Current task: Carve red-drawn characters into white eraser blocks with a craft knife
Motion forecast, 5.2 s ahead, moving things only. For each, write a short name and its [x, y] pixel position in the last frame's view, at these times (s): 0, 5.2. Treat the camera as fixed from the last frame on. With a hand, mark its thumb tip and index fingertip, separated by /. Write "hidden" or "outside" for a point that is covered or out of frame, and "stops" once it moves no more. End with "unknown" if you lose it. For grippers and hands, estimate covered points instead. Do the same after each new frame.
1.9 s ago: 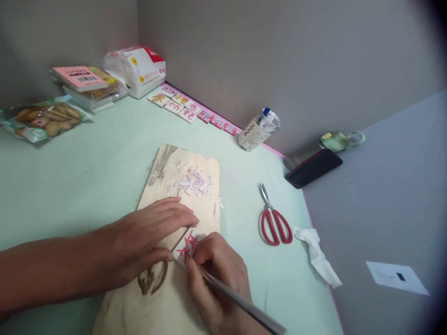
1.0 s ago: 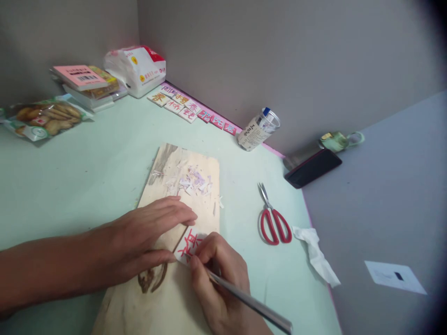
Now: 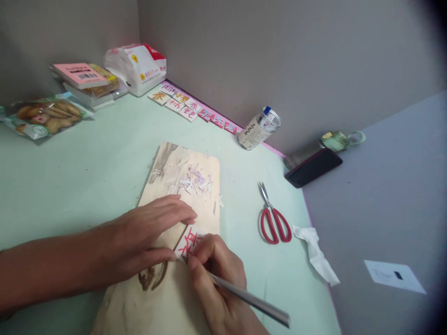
silver craft knife: [235, 290] [198, 248]
right hand: [196, 259]/[202, 278] [268, 212]/[258, 213]

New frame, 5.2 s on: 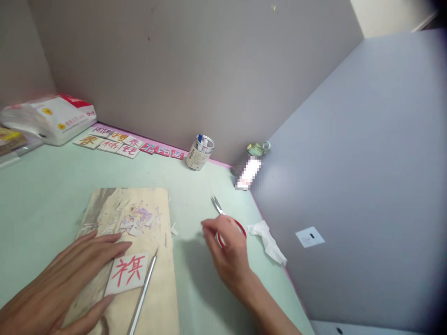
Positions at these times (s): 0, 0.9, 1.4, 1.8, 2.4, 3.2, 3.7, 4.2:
white eraser block with red character: hidden hidden [128, 272] [128, 272] [135, 283] [134, 290] stops
silver craft knife: [142, 294] [145, 290] [145, 291] [147, 293] outside [176, 303] [172, 291] [176, 297]
right hand: [209, 227]/[201, 231] outside outside outside [183, 317]/[166, 313] [149, 292]/[141, 297] [136, 285]/[139, 292] [141, 283]/[142, 295]

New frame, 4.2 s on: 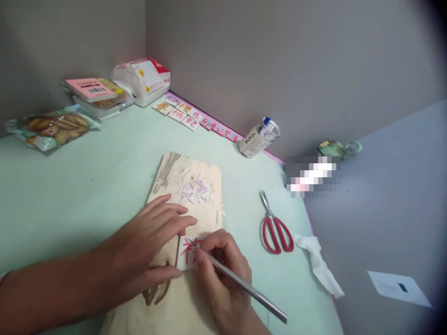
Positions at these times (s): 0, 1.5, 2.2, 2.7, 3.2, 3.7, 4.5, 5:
silver craft knife: [239, 281] [235, 280] [233, 272] [233, 291] [232, 289] [232, 297] [232, 308] [227, 319]
left hand: [176, 257]/[194, 227] [178, 253]/[196, 231] [178, 252]/[197, 229] [171, 244]/[200, 236] [172, 245]/[197, 224] [170, 245]/[194, 225] stops
right hand: [199, 249]/[200, 260] [197, 248]/[201, 266] [193, 249]/[200, 267] [192, 257]/[197, 278] [193, 256]/[200, 277] [195, 260]/[199, 282] [194, 265]/[200, 285] [193, 272]/[200, 292]

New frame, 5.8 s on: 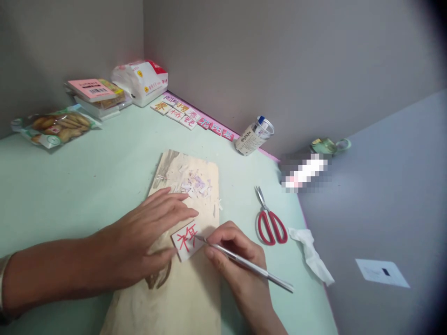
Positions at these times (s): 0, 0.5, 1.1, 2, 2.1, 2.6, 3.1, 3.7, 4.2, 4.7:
white eraser block with red character: [187, 240] [189, 255] stops
silver craft knife: [243, 262] [242, 266] [239, 273] [236, 274] [236, 273] [238, 271] [238, 270] [235, 279] [235, 295] [234, 298]
left hand: [170, 239]/[196, 220] [166, 254]/[197, 227] [169, 255]/[194, 228] [170, 254]/[199, 225] [169, 254]/[196, 225] [169, 254]/[196, 226] [171, 257]/[193, 228] [182, 265]/[197, 233] [179, 249]/[201, 236] [172, 248]/[209, 229]
right hand: [203, 247]/[208, 251] [202, 245]/[206, 257] [199, 248]/[202, 261] [199, 248]/[204, 266] [200, 248]/[205, 267] [203, 248]/[208, 266] [202, 248]/[208, 267] [198, 250]/[209, 267] [193, 256]/[203, 274] [190, 259]/[203, 275]

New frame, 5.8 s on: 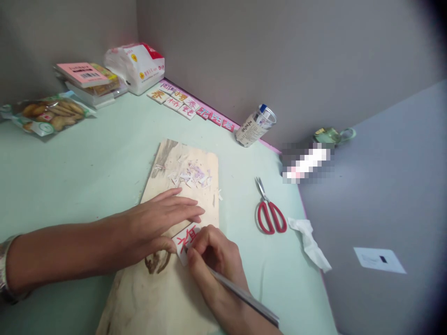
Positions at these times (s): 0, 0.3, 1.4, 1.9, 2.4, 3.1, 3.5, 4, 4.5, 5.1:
white eraser block with red character: [187, 242] [187, 242] [187, 241] [187, 227] [179, 231] stops
silver craft knife: [233, 288] [233, 286] [233, 292] [233, 282] [237, 268] [237, 283] [236, 285] [234, 288] [206, 289] [196, 271]
left hand: [178, 241]/[206, 218] [178, 242]/[206, 217] [177, 239]/[204, 218] [180, 237]/[195, 208] [173, 233]/[187, 218] [173, 235]/[186, 222] [173, 236]/[187, 222] [174, 236]/[186, 224] [173, 234]/[186, 221] [180, 232]/[190, 215]
right hand: [191, 249]/[202, 265] [190, 250]/[202, 267] [194, 258]/[202, 274] [201, 247]/[206, 265] [203, 237]/[212, 253] [203, 238]/[210, 257] [202, 239]/[208, 259] [200, 241]/[205, 261] [197, 246]/[196, 272] [192, 258]/[184, 274]

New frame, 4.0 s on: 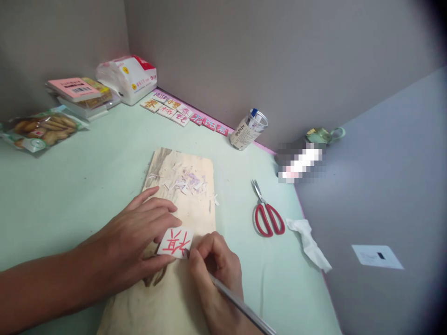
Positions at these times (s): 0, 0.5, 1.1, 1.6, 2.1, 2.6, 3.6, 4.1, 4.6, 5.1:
silver craft knife: [232, 297] [204, 299] [193, 281] [205, 293] [206, 293] [211, 293] [229, 286] stops
left hand: [170, 246]/[182, 232] [170, 244]/[182, 229] [177, 241]/[186, 223] [175, 229]/[181, 246] [177, 229]/[179, 248] [166, 224]/[176, 222] [165, 238]/[186, 222] [162, 239]/[187, 224] [167, 242]/[185, 227] [163, 247]/[179, 239]
right hand: [197, 250]/[202, 270] [193, 255]/[193, 282] [188, 268]/[181, 284] [195, 250]/[189, 277] [193, 250]/[190, 277] [192, 251]/[192, 271] [188, 258]/[201, 272] [187, 259]/[200, 273] [186, 256]/[201, 272] [191, 252]/[203, 269]

